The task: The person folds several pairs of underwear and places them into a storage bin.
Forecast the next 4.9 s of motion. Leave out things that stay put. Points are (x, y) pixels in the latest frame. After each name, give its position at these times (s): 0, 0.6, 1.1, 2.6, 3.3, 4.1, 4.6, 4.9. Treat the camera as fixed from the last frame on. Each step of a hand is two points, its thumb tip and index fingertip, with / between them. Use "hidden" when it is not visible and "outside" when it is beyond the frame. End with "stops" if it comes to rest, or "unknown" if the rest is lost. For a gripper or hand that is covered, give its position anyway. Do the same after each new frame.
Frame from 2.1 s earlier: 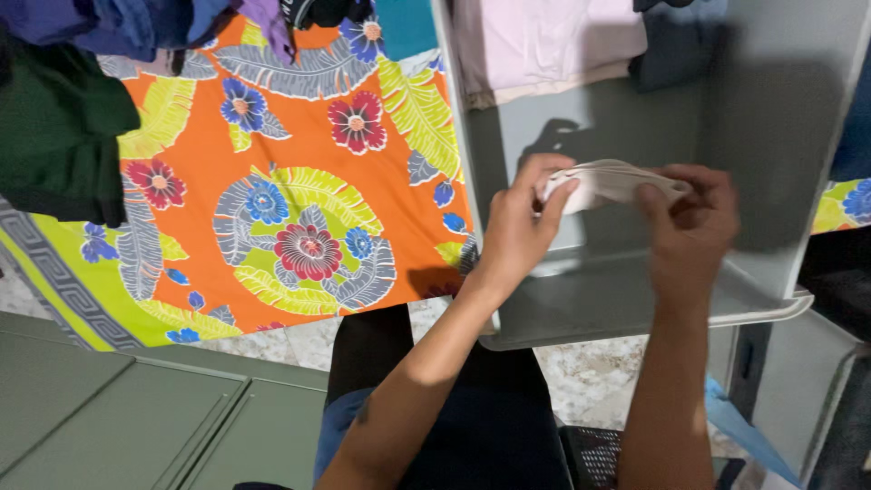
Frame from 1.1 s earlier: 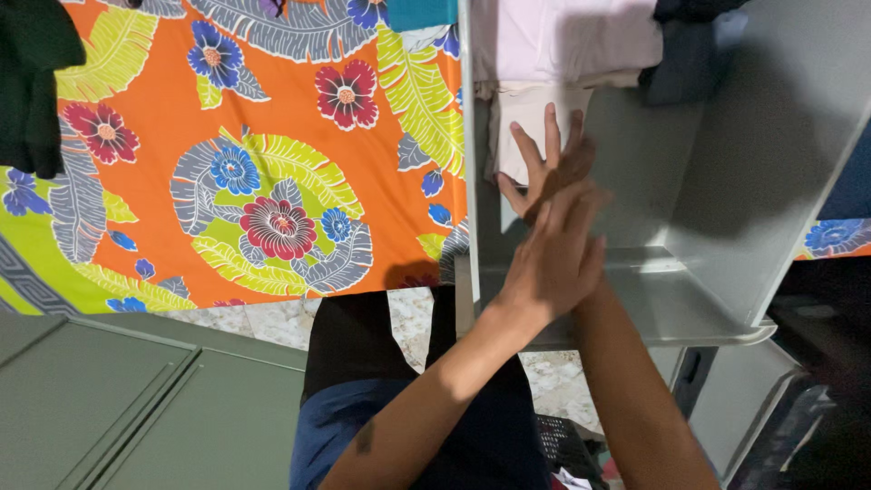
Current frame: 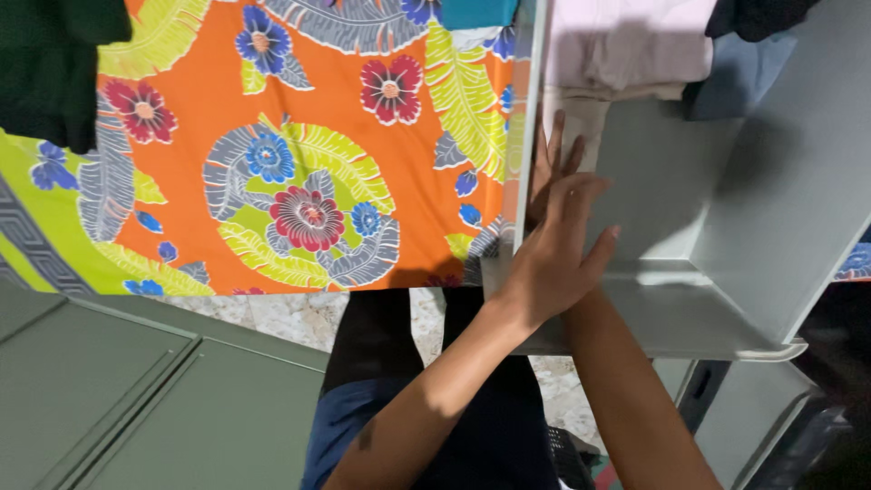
cream folded underwear: (574, 136) (573, 129) (578, 165) stops
medium blue underwear: outside outside outside (241, 129) (116, 316) outside outside outside
left hand: (614, 234)/(605, 182) (591, 213)/(600, 199) (553, 242)/(566, 225) (237, 138)/(209, 97) (84, 248)/(121, 276) outside outside outside
right hand: (502, 173)/(517, 122) (546, 162)/(563, 126) (539, 148)/(559, 112) (263, 71)/(260, 80) (225, 378)/(198, 358) outside outside outside

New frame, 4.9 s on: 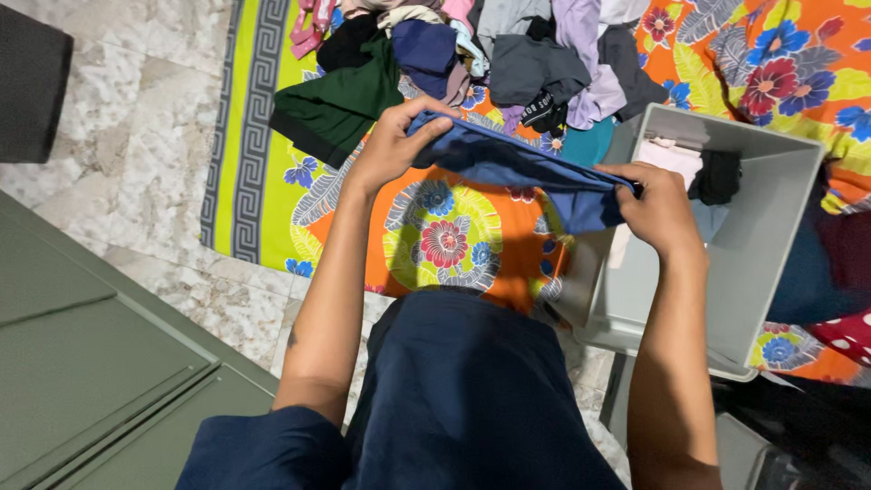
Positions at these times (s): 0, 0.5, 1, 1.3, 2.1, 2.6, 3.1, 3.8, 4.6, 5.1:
medium blue underwear: (524, 166) (498, 222) (473, 177) (476, 170) (483, 184) (476, 184) (470, 171) (481, 151) (491, 146) (510, 159)
left hand: (449, 124)/(455, 118) (411, 202)/(416, 201) (422, 149)/(410, 122) (455, 237)/(455, 219) (456, 258)/(458, 246) (445, 252)/(451, 237) (452, 242)/(456, 235) (438, 158)/(412, 143) (443, 148)/(440, 137) (492, 182)/(493, 169)
right hand: (617, 189)/(599, 164) (602, 241)/(599, 234) (554, 178)/(557, 170) (480, 251)/(481, 236) (480, 272)/(479, 261) (484, 261)/(485, 248) (478, 253)/(477, 245) (474, 187)/(474, 171) (474, 171)/(473, 150) (512, 166)/(514, 159)

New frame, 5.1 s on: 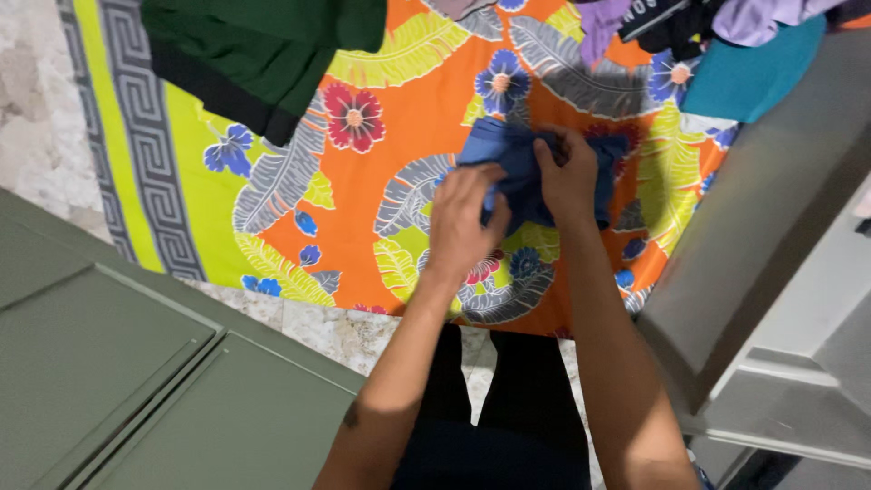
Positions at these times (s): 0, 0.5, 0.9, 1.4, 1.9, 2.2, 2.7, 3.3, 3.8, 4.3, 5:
medium blue underwear: (531, 173) (547, 177) (543, 176) (530, 176) (508, 177) (507, 188) (377, 186) (333, 149) (290, 150) (343, 166) (343, 166)
dark navy underwear: hidden hidden hidden hidden hidden hidden outside outside (429, 4) (551, 230) (617, 273)
left hand: (499, 197)/(501, 172) (528, 194)/(539, 154) (533, 162)/(543, 123) (482, 140)/(482, 104) (501, 157)/(464, 116) (495, 159)/(493, 126) (345, 148)/(340, 102) (290, 131)/(271, 108) (325, 128)/(296, 93) (490, 254)/(500, 227) (616, 393)/(647, 353)
right hand: (537, 140)/(541, 124) (598, 171)/(637, 157) (617, 191)/(616, 189) (557, 203)/(597, 165) (450, 265)/(445, 237) (528, 200)/(562, 172) (388, 165)/(397, 143) (417, 25)/outside (442, 26)/(436, 32) (725, 313)/(712, 223) outside

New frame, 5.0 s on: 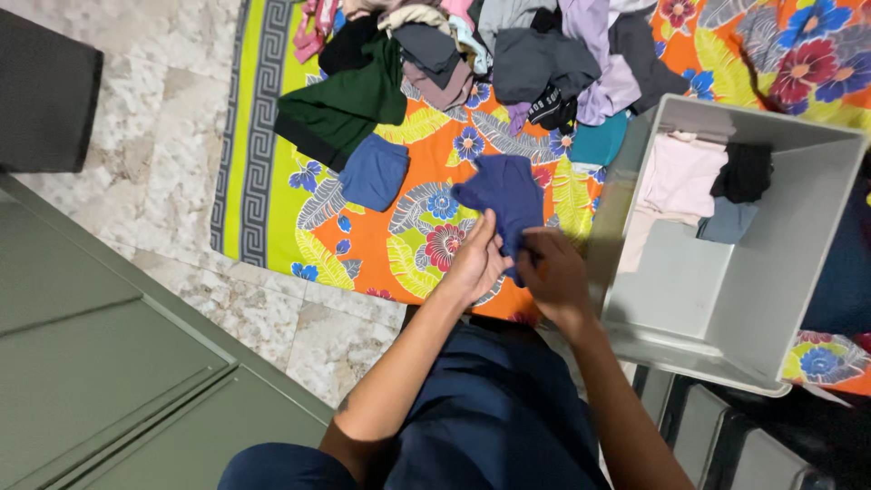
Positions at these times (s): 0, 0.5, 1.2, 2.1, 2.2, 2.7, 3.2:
dark navy underwear: (505, 197) (521, 188) (490, 196) (472, 212) (477, 220) (475, 198) (468, 213)
left hand: (488, 212)/(506, 206) (422, 169)/(442, 155) (477, 177)/(486, 167) (449, 220)/(461, 213) (457, 217)/(458, 221) (387, 208)/(377, 221) (353, 205)/(361, 189)
right hand: (524, 252)/(526, 238) (622, 199)/(617, 196) (509, 214)/(505, 198) (484, 232)/(484, 187) (474, 234)/(479, 200) (538, 226)/(540, 205) (545, 202)/(540, 206)

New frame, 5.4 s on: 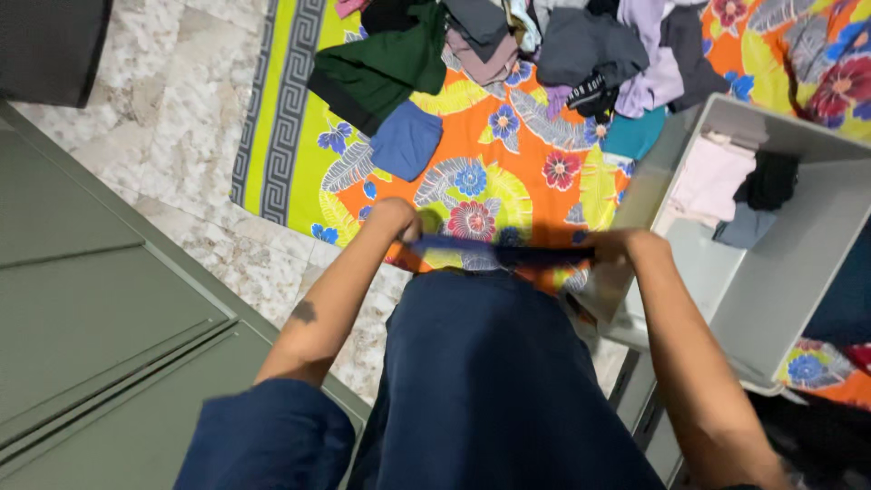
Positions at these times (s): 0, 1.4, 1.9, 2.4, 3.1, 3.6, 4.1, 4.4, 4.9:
dark navy underwear: (501, 252) (516, 162) (533, 190) (542, 227) (532, 196) (542, 185) (545, 178) stops
left hand: (415, 220)/(431, 207) (473, 216)/(457, 214) (498, 285)/(505, 291) (617, 312)/(627, 323) (507, 131)/(494, 114) (501, 115)/(500, 108) (517, 221)/(515, 200) (519, 232)/(522, 218) (514, 229)/(513, 207)
right hand: (600, 244)/(581, 228) (563, 232)/(561, 229) (594, 154)/(593, 154) (511, 182)/(503, 179) (590, 218)/(594, 209) (616, 192)/(624, 183) (621, 185)/(625, 180) (535, 240)/(542, 220) (531, 248)/(530, 234)

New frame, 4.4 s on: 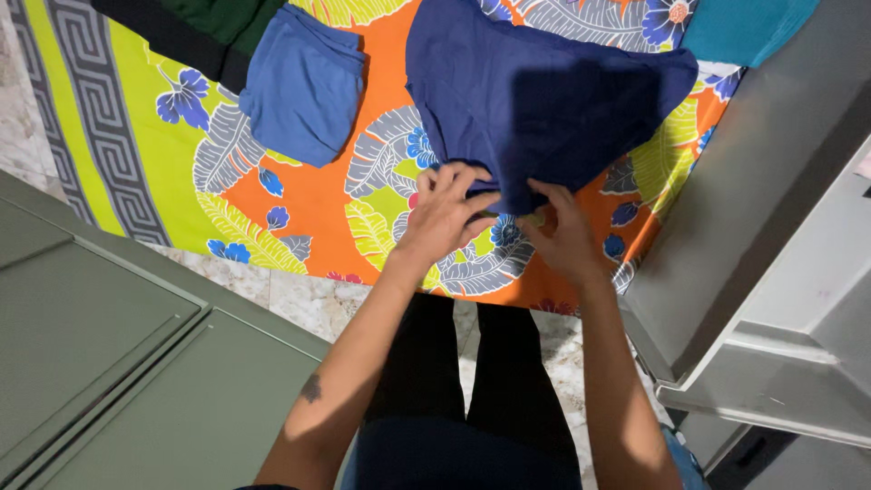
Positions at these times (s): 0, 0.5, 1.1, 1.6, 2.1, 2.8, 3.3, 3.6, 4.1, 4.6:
dark navy underwear: (533, 106) (526, 110) (529, 115) (529, 135) (526, 125) (576, 134) (588, 138) (554, 137) (533, 133) (669, 309)
left hand: (492, 225)/(493, 200) (481, 223)/(475, 182) (469, 223)/(478, 212) (489, 209)/(490, 192) (449, 72)/(423, 67) (555, 146)/(544, 105) (544, 144)/(569, 111) (528, 117)/(541, 74) (527, 111)/(505, 84) (675, 305)/(662, 271)
right hand: (524, 222)/(533, 185) (518, 236)/(515, 212) (513, 240)/(507, 219) (533, 214)/(535, 204) (503, 153)/(509, 126) (604, 136)/(596, 125) (650, 124)/(655, 129) (568, 138)/(580, 118) (494, 202)/(488, 175) (683, 328)/(686, 282)

